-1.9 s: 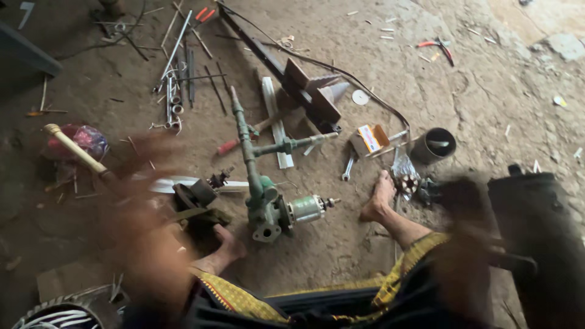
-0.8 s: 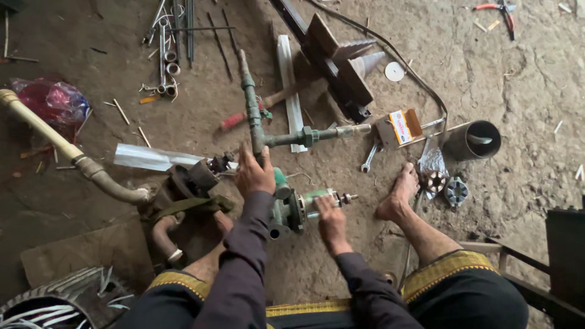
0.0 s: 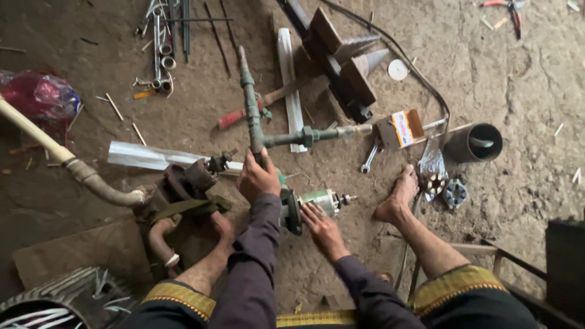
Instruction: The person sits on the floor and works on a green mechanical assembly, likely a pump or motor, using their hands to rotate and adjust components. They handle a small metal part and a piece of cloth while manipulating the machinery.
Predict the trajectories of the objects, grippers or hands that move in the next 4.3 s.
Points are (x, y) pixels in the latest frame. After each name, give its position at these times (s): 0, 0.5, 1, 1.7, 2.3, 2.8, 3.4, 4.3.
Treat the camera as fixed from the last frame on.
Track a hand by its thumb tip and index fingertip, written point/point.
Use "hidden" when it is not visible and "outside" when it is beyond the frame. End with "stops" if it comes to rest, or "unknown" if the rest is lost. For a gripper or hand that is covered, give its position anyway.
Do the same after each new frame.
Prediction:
green and silver cylindrical pump rotor with shaft: (319, 203) (317, 208) (322, 239) (307, 215) (305, 224) stops
left hand: (266, 148)/(252, 146) (266, 155)/(251, 149) (267, 242)/(250, 200) (271, 219)/(260, 183) (272, 218)/(262, 183) (265, 209)/(262, 184) stops
right hand: (321, 215)/(311, 204) (329, 215)/(320, 202) (332, 221)/(323, 210) (329, 217)/(319, 203) (317, 228)/(319, 208) (311, 229)/(317, 205) stops

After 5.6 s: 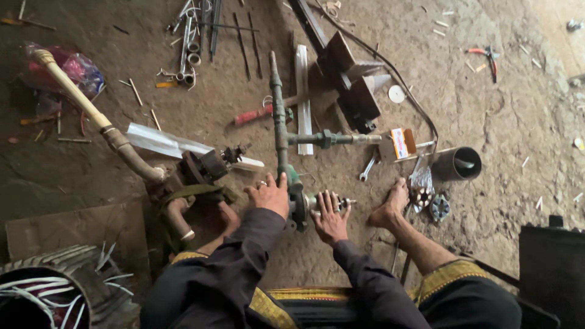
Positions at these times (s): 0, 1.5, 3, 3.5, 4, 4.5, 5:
right hand: (313, 221)/(321, 201) (307, 226)/(310, 205) (306, 225)/(313, 206) stops

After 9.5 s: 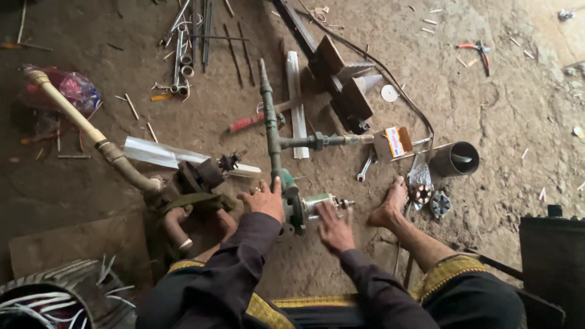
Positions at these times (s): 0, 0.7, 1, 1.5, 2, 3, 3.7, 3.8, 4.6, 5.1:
small flat olive-grey square piece: hidden (322, 217) (305, 207) (295, 194) (292, 196) (303, 224) hidden hidden hidden hidden
left hand: (273, 200)/(274, 177) (312, 211)/(298, 211) (298, 204)/(289, 200) (284, 194)/(278, 194) (283, 195)/(277, 193) (299, 214)/(292, 211) (294, 196)/(282, 189) (294, 195)/(283, 189) (283, 185)/(277, 183) (275, 180)/(276, 175)
right hand: (319, 224)/(319, 203) (332, 222)/(324, 206) (324, 226)/(327, 208) (329, 220)/(323, 190) (326, 220)/(327, 191) (313, 230)/(308, 223) (322, 221)/(322, 203) (315, 224)/(322, 201) (316, 216)/(320, 198) (316, 216)/(314, 200)

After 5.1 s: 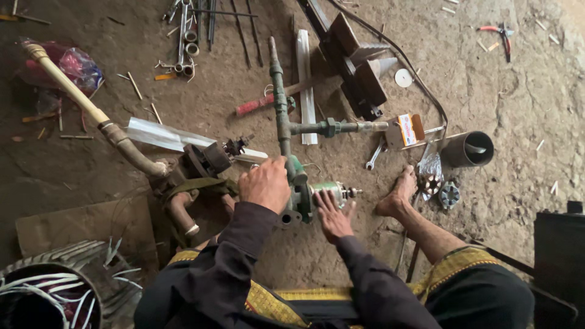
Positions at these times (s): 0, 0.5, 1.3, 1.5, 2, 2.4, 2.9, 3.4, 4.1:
left hand: (282, 169)/(282, 164) (287, 169)/(283, 166) (293, 173)/(284, 165) stops
right hand: (320, 205)/(319, 188) (316, 206)/(321, 187) (310, 210)/(314, 190) (310, 208)/(316, 189) (309, 213)/(318, 192) (309, 209)/(319, 190) (308, 208)/(319, 188) (316, 206)/(331, 187) (311, 210)/(327, 188)

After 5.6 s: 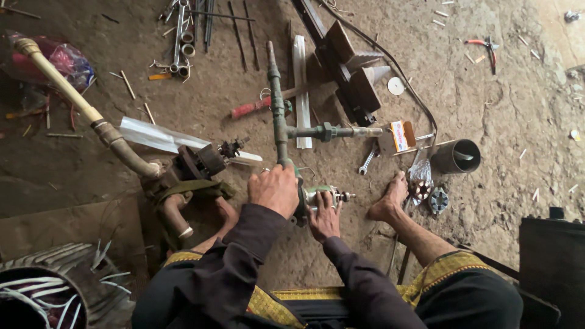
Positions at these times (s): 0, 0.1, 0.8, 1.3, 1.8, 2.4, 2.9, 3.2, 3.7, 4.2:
right hand: (309, 209)/(319, 192) (309, 210)/(319, 193) (313, 216)/(322, 193) (309, 217)/(318, 195) (308, 217)/(319, 195) (313, 215)/(320, 195) (311, 222)/(318, 201) (305, 224)/(313, 203) (307, 218)/(314, 197) (304, 227)/(312, 205)

